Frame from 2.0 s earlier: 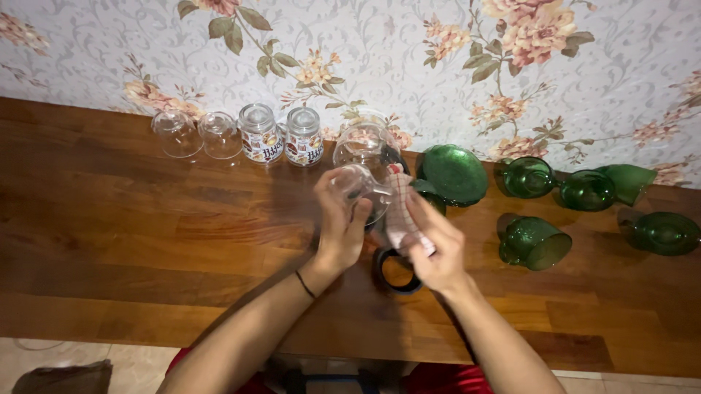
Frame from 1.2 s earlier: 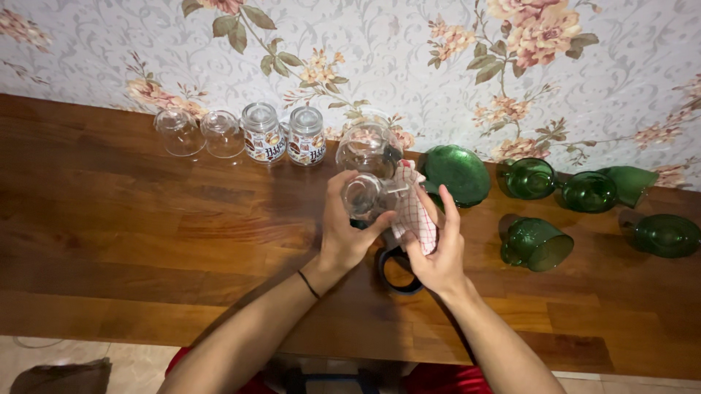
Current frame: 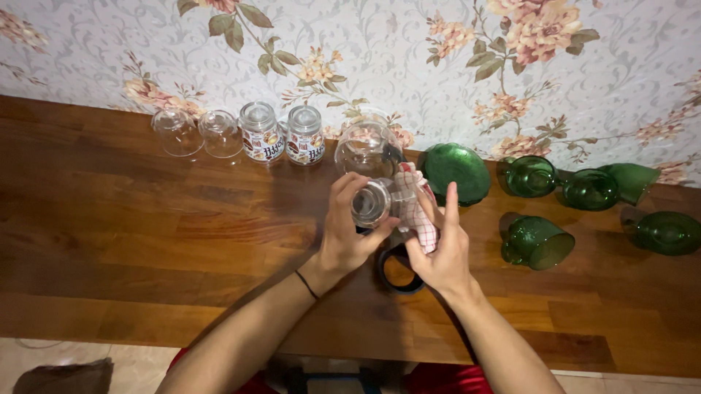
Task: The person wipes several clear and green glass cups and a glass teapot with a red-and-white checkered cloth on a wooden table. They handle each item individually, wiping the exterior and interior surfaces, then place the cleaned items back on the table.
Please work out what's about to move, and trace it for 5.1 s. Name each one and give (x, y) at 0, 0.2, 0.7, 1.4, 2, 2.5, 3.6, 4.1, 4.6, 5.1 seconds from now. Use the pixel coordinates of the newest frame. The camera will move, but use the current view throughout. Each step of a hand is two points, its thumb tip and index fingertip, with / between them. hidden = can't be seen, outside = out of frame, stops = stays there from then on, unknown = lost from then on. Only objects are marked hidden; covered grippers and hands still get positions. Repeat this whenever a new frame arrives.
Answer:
clear glass cup: (379, 204) (387, 212) (377, 195) (359, 182) (388, 210) (369, 206) stops
red-and-white checkered cloth: (417, 208) (421, 204) (416, 210) (430, 205) (428, 200) (410, 201) (409, 212) (425, 207) (433, 197) (416, 259)
left hand: (396, 223)/(363, 179) (399, 235)/(375, 187) (388, 214)/(358, 172) (383, 203)/(340, 162) (396, 233)/(390, 215) (393, 224)/(359, 175) (393, 221)/(371, 185) (400, 226)/(374, 186) (396, 219)/(369, 183) (399, 221)/(369, 182)
right hand: (413, 230)/(455, 184) (426, 226)/(465, 181) (414, 234)/(448, 186) (439, 230)/(467, 186) (439, 223)/(429, 193) (418, 235)/(412, 199) (420, 239)/(409, 213) (438, 236)/(426, 203) (450, 221)/(435, 198) (442, 247)/(418, 215)

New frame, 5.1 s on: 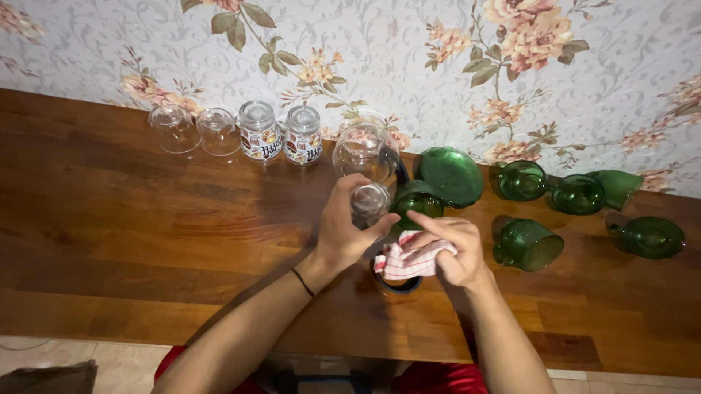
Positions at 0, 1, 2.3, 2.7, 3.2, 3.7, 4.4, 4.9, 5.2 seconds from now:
clear glass cup: (369, 204) (365, 201) (361, 178) (380, 198) (390, 201) (385, 197) (389, 200) (408, 214) (455, 257)
red-and-white checkered cloth: (412, 257) (400, 210) (409, 202) (408, 219) (409, 213) (418, 212) (416, 215) (430, 227) (456, 276)
left hand: (395, 220)/(366, 181) (385, 228)/(354, 184) (376, 205)/(327, 193) (387, 228)/(354, 194) (394, 228)/(375, 179) (394, 230)/(378, 183) (392, 228)/(377, 183) (415, 246)/(399, 198) (448, 281)/(443, 221)
right hand: (437, 246)/(414, 215) (410, 242)/(404, 207) (416, 226)/(434, 185) (405, 233)/(422, 189) (416, 225)/(416, 192) (425, 241)/(427, 199) (425, 234)/(417, 195) (436, 240)/(429, 208) (473, 271)/(454, 253)

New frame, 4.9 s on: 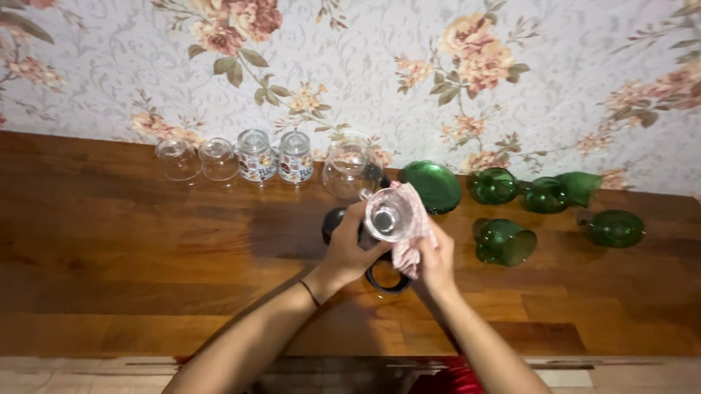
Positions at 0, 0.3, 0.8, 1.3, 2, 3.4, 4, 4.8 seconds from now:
clear glass cup: (388, 216) (433, 251) (511, 304) (539, 309) (518, 280) (102, 150) (131, 120) (130, 127)
red-and-white checkered cloth: (412, 229) (440, 273) (500, 313) (518, 327) (487, 330) (412, 236) stops
left hand: (396, 244)/(378, 201) (427, 272)/(418, 218) (510, 320)/(499, 267) (536, 333)/(522, 280) (509, 309)/(498, 262) (155, 157)/(98, 125) (151, 163)/(116, 130) (164, 162)/(131, 136)
right hand: (417, 239)/(409, 211) (453, 265)/(435, 251) (519, 314)/(503, 290) (539, 331)/(527, 302) (503, 322)/(489, 302) (142, 180)/(110, 121) (152, 136)/(133, 92) (153, 141)/(137, 107)

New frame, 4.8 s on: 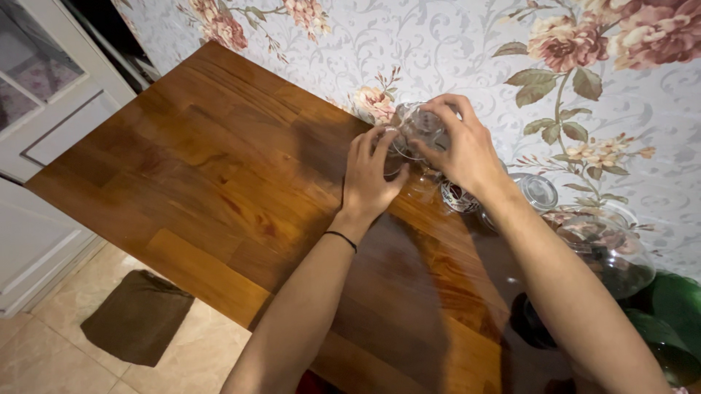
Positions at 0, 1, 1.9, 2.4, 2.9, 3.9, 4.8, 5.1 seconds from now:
clear glass cup: (421, 131) (418, 131) (432, 141) stops
left hand: (405, 167)/(395, 133) (406, 165)/(394, 132) (433, 183)/(423, 149) (620, 301)/(638, 251) (615, 325)/(602, 286) (603, 290)/(569, 236) (598, 289)/(561, 238) (605, 300)/(578, 241)
right hand: (418, 147)/(424, 109) (417, 150)/(429, 105) outside outside outside/(645, 389) (650, 388)/(664, 369) (612, 310)/outside (621, 302)/(663, 256)

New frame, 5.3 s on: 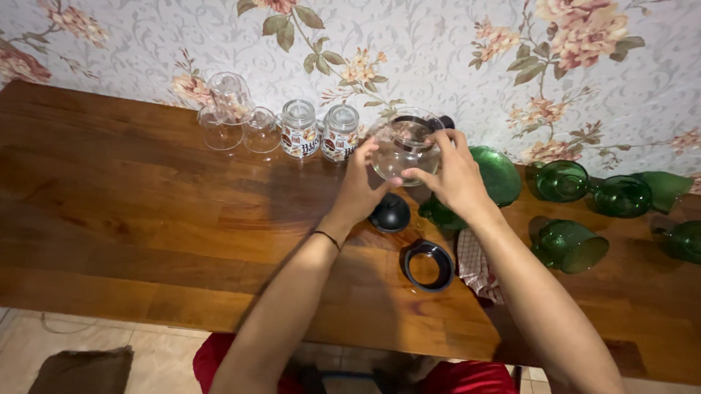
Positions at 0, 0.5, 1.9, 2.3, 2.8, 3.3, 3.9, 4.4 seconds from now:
red-and-white checkered cloth: (476, 267) (476, 267) (496, 270) (425, 202) (437, 211) (447, 223) (442, 221) (427, 216)
left hand: (402, 180)/(376, 143) (390, 176)/(375, 141) (464, 279)/(456, 246) (427, 208)/(417, 179) (413, 196)/(423, 179) (410, 195)/(408, 161) (420, 206)/(421, 180) (415, 201)/(414, 197)
right hand: (406, 173)/(429, 142) (404, 162)/(423, 150) (493, 271)/(509, 251) (435, 218)/(465, 183) (455, 205)/(458, 187) (470, 194)/(458, 184) (466, 195)/(486, 194) (431, 228)/(445, 203)

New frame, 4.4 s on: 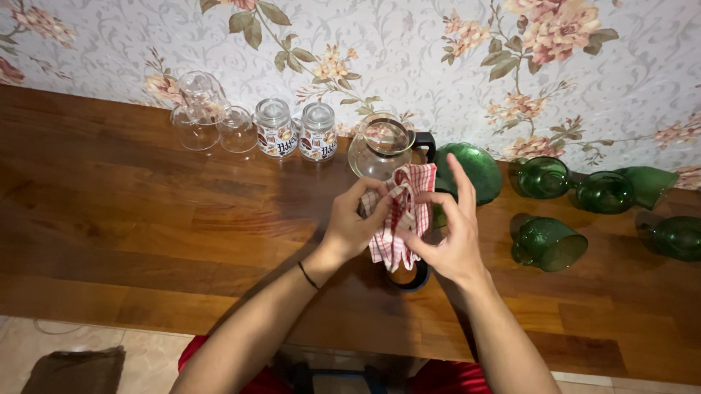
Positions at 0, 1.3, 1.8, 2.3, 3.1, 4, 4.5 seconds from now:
red-and-white checkered cloth: (401, 216) (405, 207) (406, 215) (396, 206) (443, 284) (550, 311) (552, 325)
black plastic ring: (406, 269) (406, 269) (406, 269) (406, 269) hidden (511, 276) (518, 297)
left hand: (389, 200)/(388, 196) (409, 219)/(396, 176) (382, 206)/(389, 179) (388, 196)/(393, 184) (443, 270)/(459, 237) (524, 288)/(520, 247) (526, 314)/(534, 272)
right hand: (406, 228)/(419, 202) (413, 227)/(418, 199) (432, 208)/(439, 182) (405, 228)/(412, 212) (453, 307)/(427, 258) (551, 329)/(570, 286) (544, 332)/(566, 301)

